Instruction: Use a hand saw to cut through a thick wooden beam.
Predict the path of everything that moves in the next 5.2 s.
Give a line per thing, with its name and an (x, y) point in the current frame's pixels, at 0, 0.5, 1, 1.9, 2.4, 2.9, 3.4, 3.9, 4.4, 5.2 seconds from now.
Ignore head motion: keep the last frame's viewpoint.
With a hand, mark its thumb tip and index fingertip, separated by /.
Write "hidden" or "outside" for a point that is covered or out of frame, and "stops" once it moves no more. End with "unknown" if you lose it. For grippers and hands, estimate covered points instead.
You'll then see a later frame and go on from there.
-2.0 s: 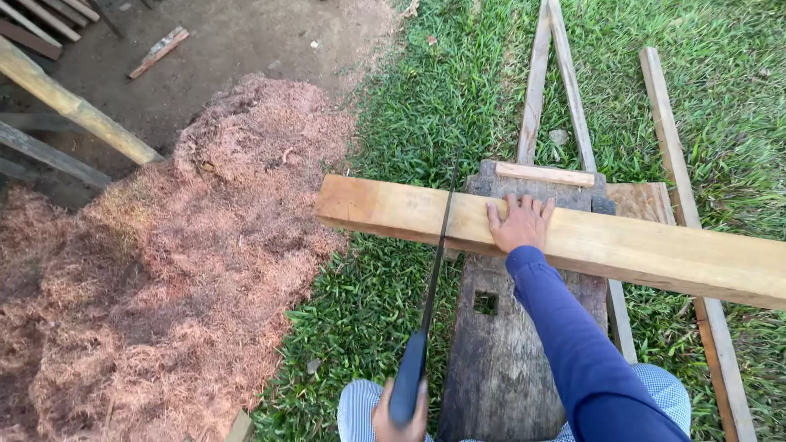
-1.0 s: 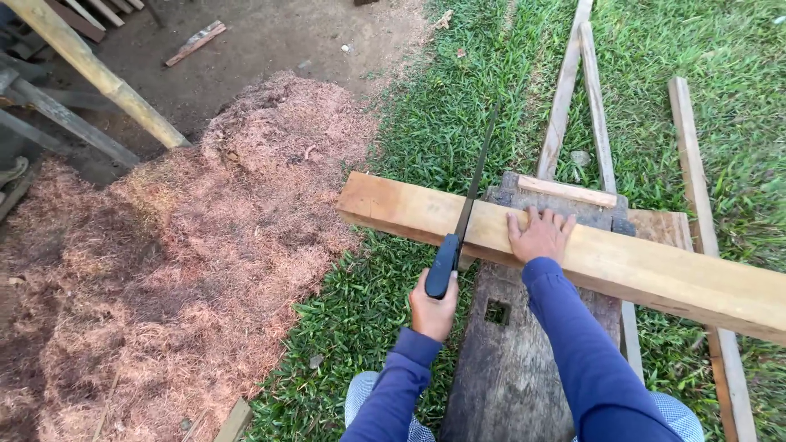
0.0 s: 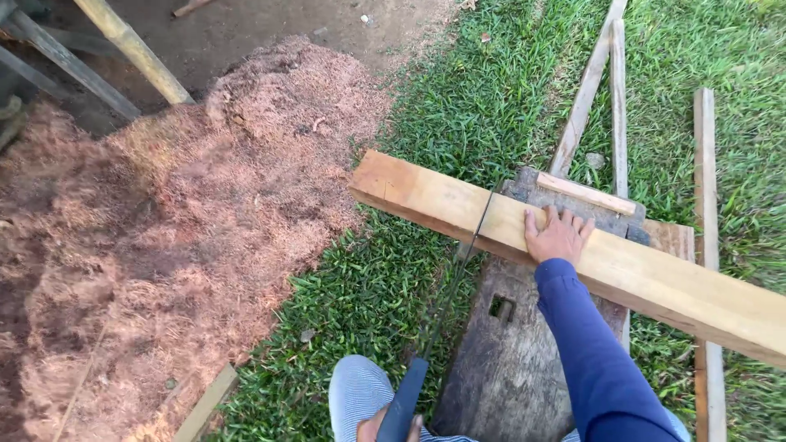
hand saw with dark blue handle: (421, 356) (442, 304) (470, 230) (440, 317) (476, 223) (450, 263) (421, 354) (447, 289) (470, 230) (465, 249)
left hand: (415, 417)/(409, 401) (444, 350)/(435, 356) (474, 271)/(468, 275) (440, 375)/(435, 372) (479, 261)/(468, 273) (448, 311)/(440, 319) (425, 405)/(420, 396) (448, 340)/(441, 343) (474, 274)/(465, 287) (462, 301)/(456, 304)

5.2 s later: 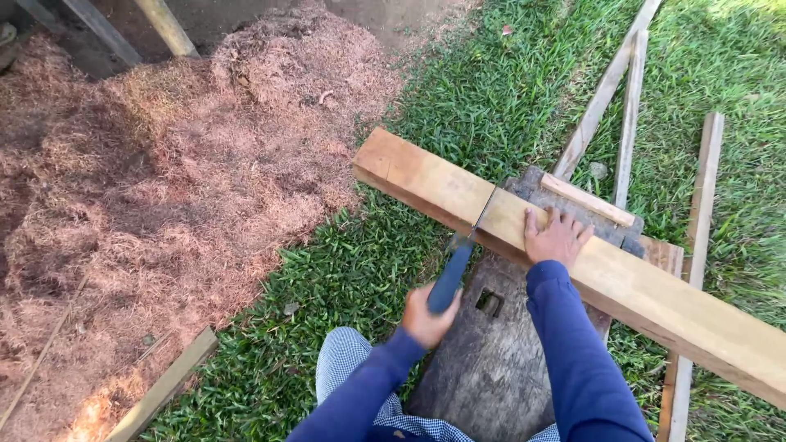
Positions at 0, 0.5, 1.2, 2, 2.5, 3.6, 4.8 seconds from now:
hand saw with dark blue handle: (465, 246) (464, 235) (476, 219) (465, 246) (469, 225) (411, 346) (472, 233)
left hand: (458, 297)/(452, 300) (458, 278)/(450, 282) (475, 257)/(466, 261) (461, 293)/(452, 294) (469, 267)/(457, 276) (408, 394)/(404, 390) (472, 277)/(455, 290)

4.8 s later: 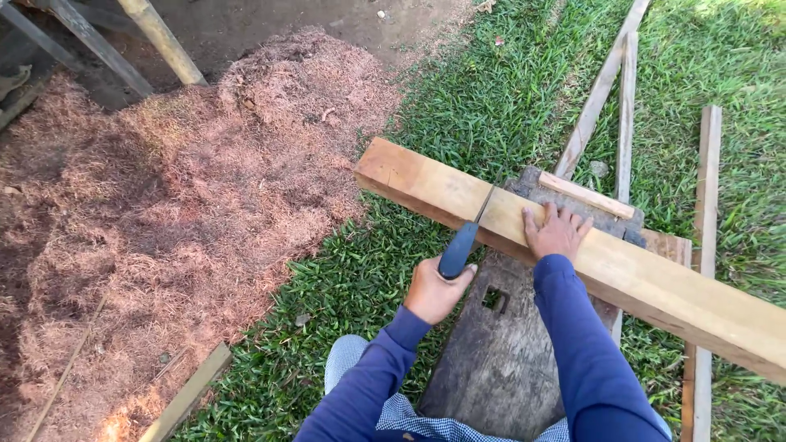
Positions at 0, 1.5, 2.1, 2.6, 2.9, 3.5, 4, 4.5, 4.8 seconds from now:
hand saw with dark blue handle: (472, 225) (440, 317) (425, 327) (449, 306) (421, 317) (452, 289) (471, 244) (486, 222) (491, 223)
thick wooden beam: (577, 252) (590, 287) (587, 297) (583, 290) (579, 285) (579, 284) (587, 281) (593, 281) (594, 280)
left hand: (473, 267)/(457, 281) (437, 367)/(431, 368) (416, 384)/(412, 380) (426, 394)/(419, 385) (408, 393)/(402, 383) (441, 349)/(434, 348) (467, 303)/(458, 307) (473, 278)/(469, 282) (475, 277)/(471, 281)
right hand: (525, 210)/(546, 205) (503, 288)/(543, 242) (518, 297)/(543, 267) (566, 257)/(584, 256) (572, 254)/(586, 253) (569, 252)/(584, 248) (574, 250)/(586, 247) stops

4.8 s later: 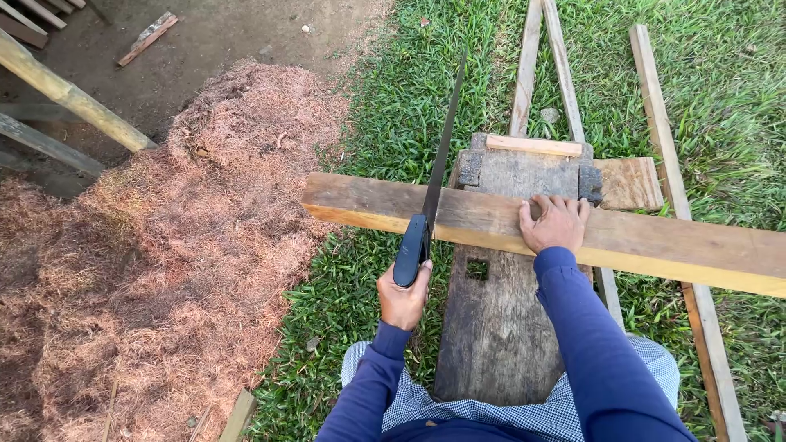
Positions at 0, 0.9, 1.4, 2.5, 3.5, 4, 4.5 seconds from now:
hand saw with dark blue handle: (429, 209) (413, 316) (408, 358) (429, 184) (421, 251) (410, 315) (424, 250)
left hand: (428, 265)/(426, 270) (415, 382)/(409, 371) (402, 420)/(393, 403) (430, 232)/(427, 245) (415, 318)/(413, 331) (404, 408)/(399, 399) (426, 314)/(422, 329)

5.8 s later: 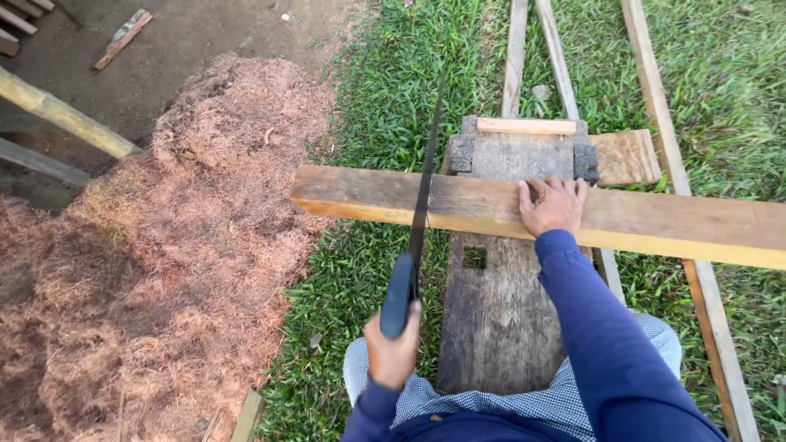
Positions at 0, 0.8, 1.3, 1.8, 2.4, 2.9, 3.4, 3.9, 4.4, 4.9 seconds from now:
hand saw with dark blue handle: (416, 239) (403, 300) (424, 171) (410, 248) (421, 221) (408, 270) (427, 179) (400, 277) (425, 175) (399, 261)
left hand: (417, 308)/(412, 324) (398, 389)/(396, 388) (424, 216)/(423, 237) (408, 318)/(404, 335) (423, 280)/(419, 294) (406, 344)/(403, 354) (428, 227)/(426, 244) (394, 360)/(395, 374) (423, 217)/(421, 236) (392, 340)/(389, 355)

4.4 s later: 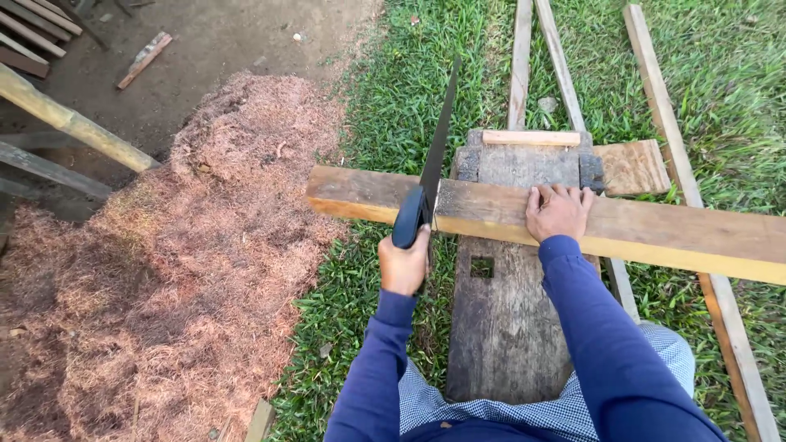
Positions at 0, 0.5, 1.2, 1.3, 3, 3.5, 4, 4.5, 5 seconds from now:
hand saw with dark blue handle: (427, 184) (403, 268) (416, 214) (413, 233) (413, 211) (412, 205) (409, 202) (414, 210) (420, 253)
left hand: (426, 225)/(424, 243) (396, 347)/(394, 362) (411, 268)/(408, 291) (407, 296)/(404, 317) (416, 261)/(413, 279) (416, 258)/(414, 275) (404, 254)/(403, 275) (411, 267)/(399, 262) (429, 328)/(414, 325)

